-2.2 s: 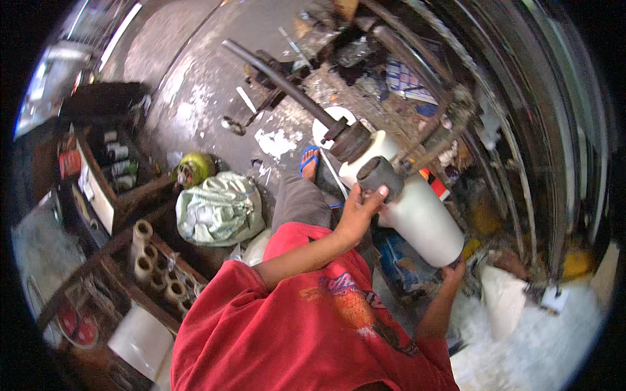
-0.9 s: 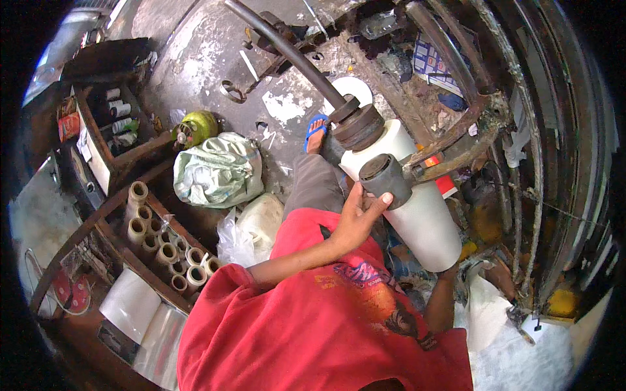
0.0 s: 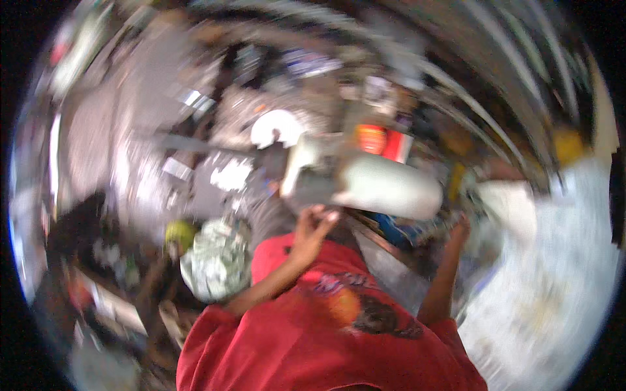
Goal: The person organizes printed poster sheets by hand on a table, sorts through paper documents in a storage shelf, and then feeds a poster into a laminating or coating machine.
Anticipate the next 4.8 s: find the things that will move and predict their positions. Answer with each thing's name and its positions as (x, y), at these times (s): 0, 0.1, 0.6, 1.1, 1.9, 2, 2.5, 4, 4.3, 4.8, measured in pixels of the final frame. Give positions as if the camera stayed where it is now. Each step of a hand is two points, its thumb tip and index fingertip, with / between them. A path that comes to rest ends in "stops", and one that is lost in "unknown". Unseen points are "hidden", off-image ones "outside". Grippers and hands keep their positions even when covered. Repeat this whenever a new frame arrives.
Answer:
blue and green printed poster sheet: hidden (487, 277) (487, 277) (487, 304) (375, 254) (361, 235) (357, 205) (357, 203) (357, 204) (353, 207)
left hand: (331, 216)/(322, 209) (338, 234)/(335, 230) (380, 249)/(374, 247) (375, 259)/(370, 256) (329, 252)/(315, 230) (314, 232)/(293, 212) (309, 193)/(286, 175) (310, 193)/(288, 176) (311, 192)/(290, 180) (306, 191)/(286, 180)
right hand: (460, 213)/(455, 209) (481, 258)/(477, 252) (457, 330)/(445, 330) (483, 327)/(489, 322) (446, 265)/(456, 256) (434, 239)/(443, 230) (428, 208)/(436, 204) (436, 201)/(439, 204) stops

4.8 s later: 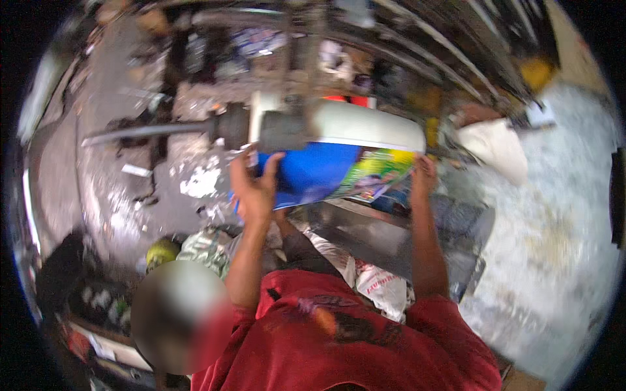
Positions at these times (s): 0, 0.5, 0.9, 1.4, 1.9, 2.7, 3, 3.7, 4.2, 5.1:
blue and green printed poster sheet: (333, 174) (329, 174) (337, 171) (335, 170) (354, 212) (494, 240) (494, 240) hidden hidden hidden
white roll of laminating film: (342, 124) (342, 124) (342, 124) (342, 124) (349, 136) (324, 130) (331, 130) (342, 129) (344, 125) (336, 128)
left hand: (277, 156)/(252, 147) (269, 158)/(246, 151) (284, 155)/(257, 145) (282, 155)/(256, 145) (265, 216)/(250, 202) (275, 180)/(245, 170) (250, 162)/(254, 155) (265, 162)/(255, 160) (264, 167)/(258, 170) (263, 230)/(258, 227)
right hand: (417, 157)/(418, 157) (414, 156)/(415, 156) (422, 153)/(423, 156) (422, 151)/(423, 153) (432, 193)/(427, 193) (488, 301)/(488, 310) (420, 189)/(402, 181) (396, 182)/(392, 184) (399, 189)/(396, 190) (352, 214)/(338, 212)

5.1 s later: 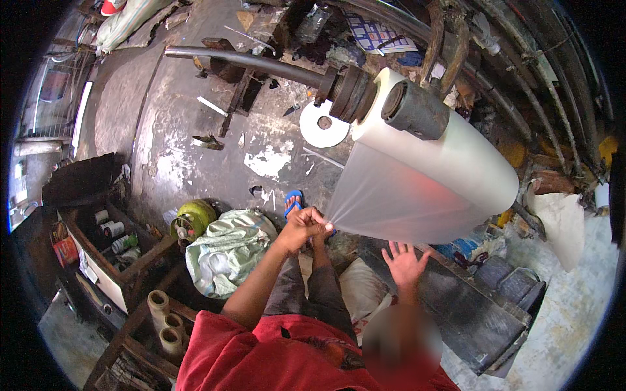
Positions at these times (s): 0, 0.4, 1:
left hand: (328, 229)/(323, 223) (352, 157)/(349, 155) (331, 180)/(319, 161)
right hand: (423, 247)/(409, 240) (394, 233)/(389, 234) (391, 224)/(387, 226)

